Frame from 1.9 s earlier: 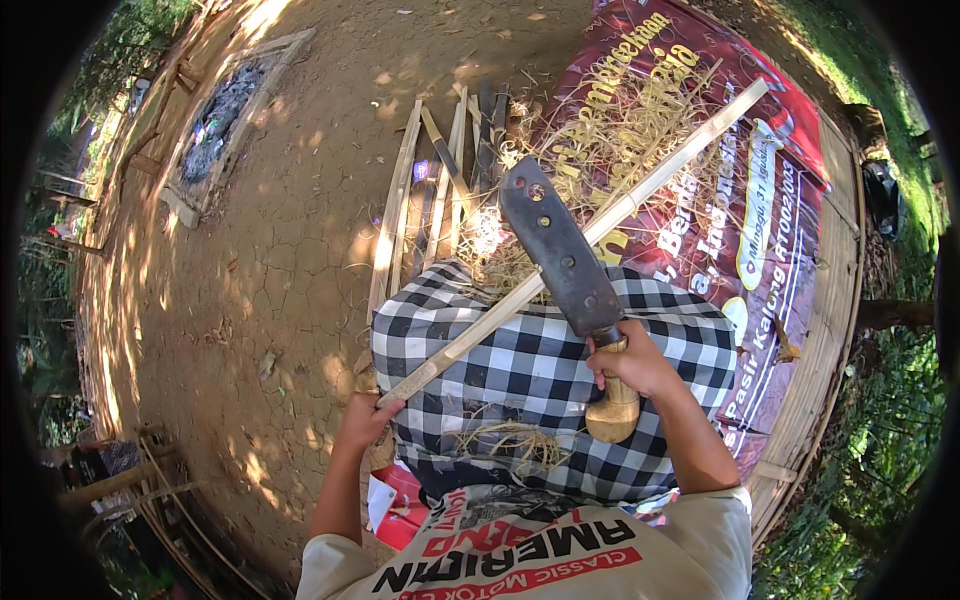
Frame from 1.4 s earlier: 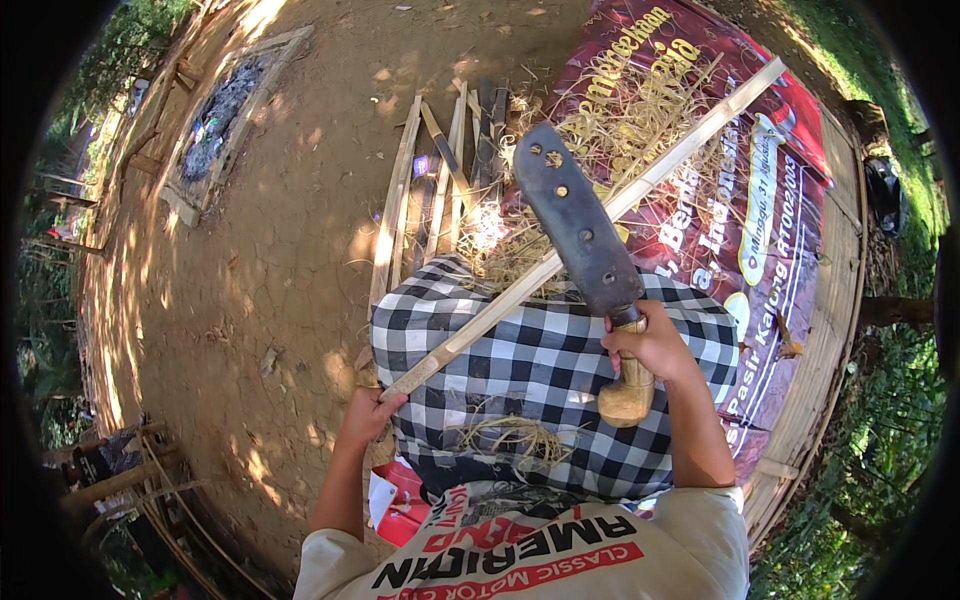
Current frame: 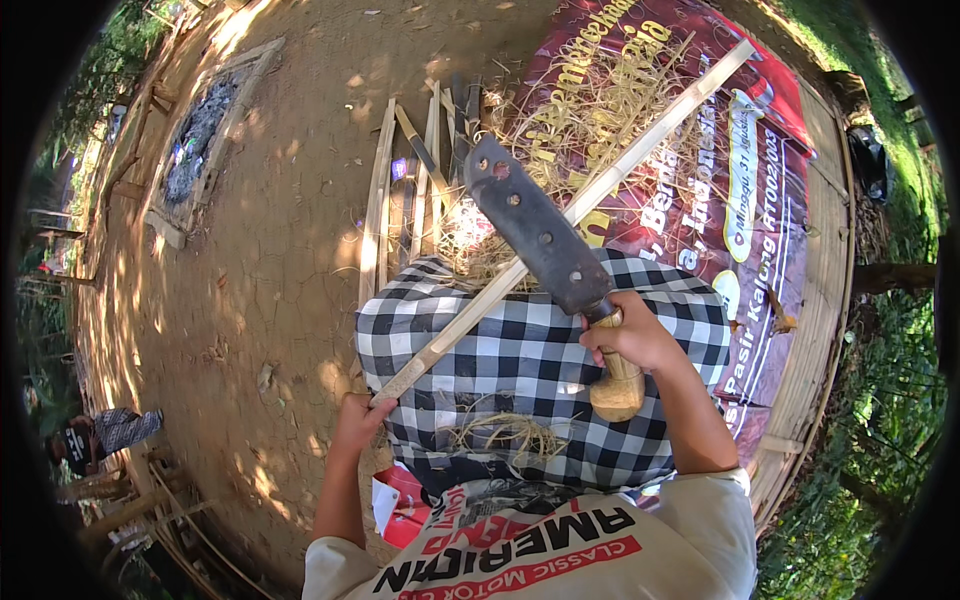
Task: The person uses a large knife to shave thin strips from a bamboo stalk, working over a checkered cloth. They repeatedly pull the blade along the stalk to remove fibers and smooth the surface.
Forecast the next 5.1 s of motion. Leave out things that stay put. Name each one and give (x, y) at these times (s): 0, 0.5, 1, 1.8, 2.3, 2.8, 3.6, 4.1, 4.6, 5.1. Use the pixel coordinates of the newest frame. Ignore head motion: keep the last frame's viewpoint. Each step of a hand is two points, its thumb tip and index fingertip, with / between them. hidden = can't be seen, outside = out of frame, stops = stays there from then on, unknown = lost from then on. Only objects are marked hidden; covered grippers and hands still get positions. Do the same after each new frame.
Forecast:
large cleaver with wooden handle: (564, 267) (561, 268) (542, 305) (530, 308) (522, 313) (524, 310) (505, 339) (504, 337) (514, 316) (683, 250)
long pale bamboo strip: (578, 207) (577, 208) (577, 239) (576, 242) (583, 237) (584, 226) (571, 218) (563, 208) (546, 197) (639, 267)
left hand: (394, 403)/(377, 415) (393, 401)/(380, 414) (391, 404)/(375, 413) (393, 401)/(376, 413) (394, 401)/(379, 410) (396, 400)/(380, 412) (397, 399)/(383, 413) (396, 395)/(383, 413) (398, 399)/(389, 415) (483, 408)/(465, 410)
right hand: (582, 342)/(588, 329) (568, 351)/(572, 337) (564, 374)/(567, 362) (550, 379)/(554, 368) (544, 385)/(549, 376) (547, 380)/(552, 369) (524, 401)/(528, 392) (528, 395)/(529, 390) (532, 382)/(537, 376) (624, 286)/(639, 284)

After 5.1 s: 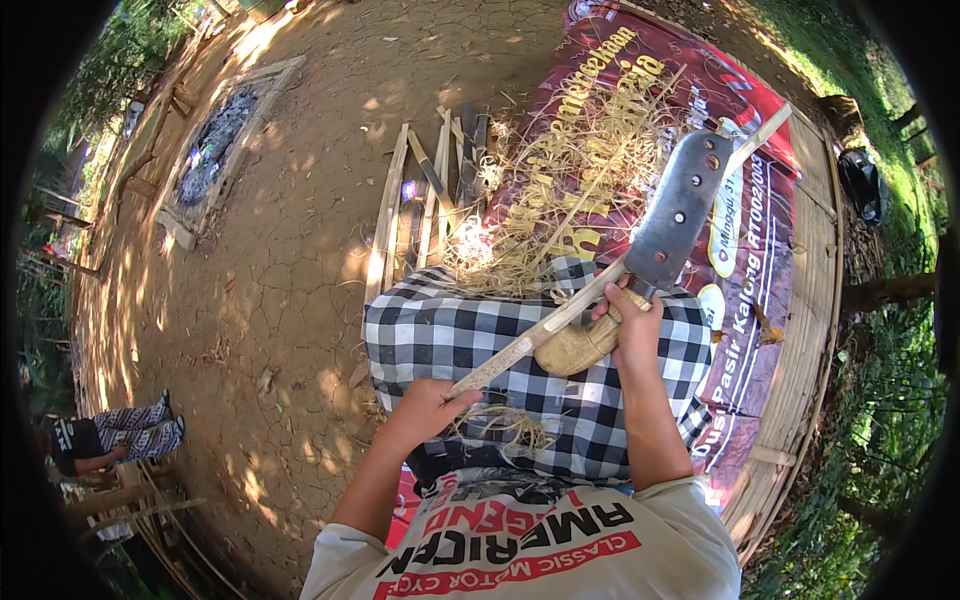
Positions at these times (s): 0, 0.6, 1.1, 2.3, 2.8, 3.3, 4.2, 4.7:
large cleaver with wooden handle: (660, 250) (711, 252) (721, 270) (723, 243) (712, 233) (716, 237) (725, 244) (721, 244)
long pale bamboo strip: (621, 267) (648, 265) (638, 258) (653, 243) (656, 245) (648, 252) (662, 255) (665, 265)
small clump of bamboo shavings: (507, 426) (524, 432) (475, 384) hidden hidden hidden hidden hidden
large pile of bamboo shavings: (570, 177) (570, 177) (570, 177) (588, 165) (565, 169) (546, 164) (527, 128) (483, 170)
left hand: (478, 396)/(460, 400) (518, 465)/(517, 414) (447, 395)/(447, 381) (541, 275)/(543, 235) (502, 247)/(478, 218) (437, 227)/(427, 221) (520, 197)/(519, 160) (451, 209)/(418, 192)
right hand: (607, 283)/(621, 283) (659, 255)/(674, 252) (672, 260)/(687, 261) (674, 239)/(687, 244) (662, 240)/(676, 244) (666, 244)/(679, 248) (678, 248)/(691, 252) (677, 254)/(689, 258)

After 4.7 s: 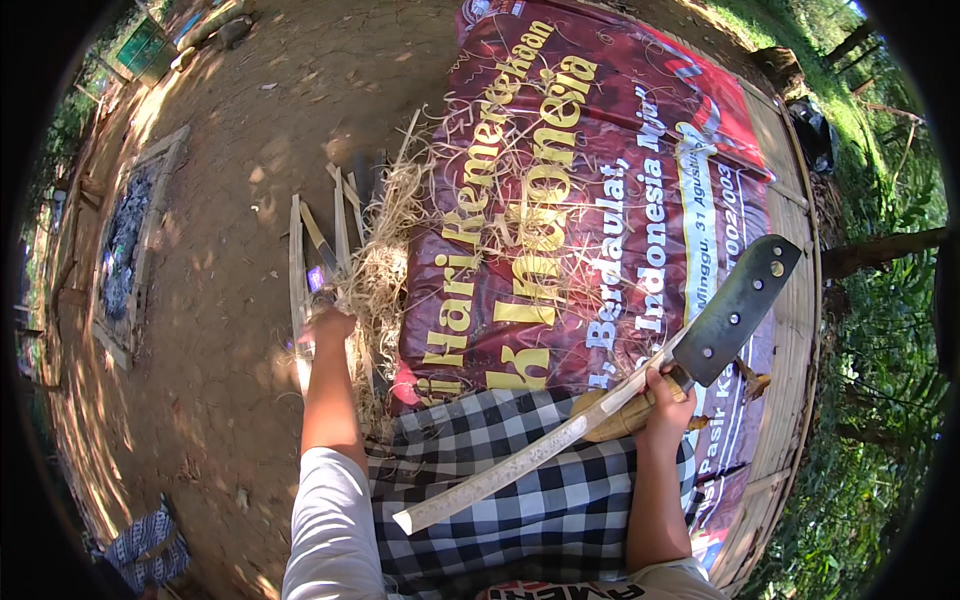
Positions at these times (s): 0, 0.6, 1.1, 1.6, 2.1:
large cleaver with wooden handle: (708, 345) (736, 347) (706, 338) (644, 314) (684, 387)
long pale bamboo strip: (638, 384) (673, 366) (638, 376) (596, 347) (688, 262)
large pile of bamboo shavings: (384, 262) (363, 282) stops
left hand: (360, 317)/(318, 302) (519, 285)/(520, 247) (327, 360)/(312, 345) (476, 493)/(476, 497) (515, 485)/(513, 480)
right hand: (652, 369)/(666, 367) (672, 368)/(688, 367) (643, 372)/(658, 369) (582, 373)/(589, 365) (662, 471)/(669, 458)

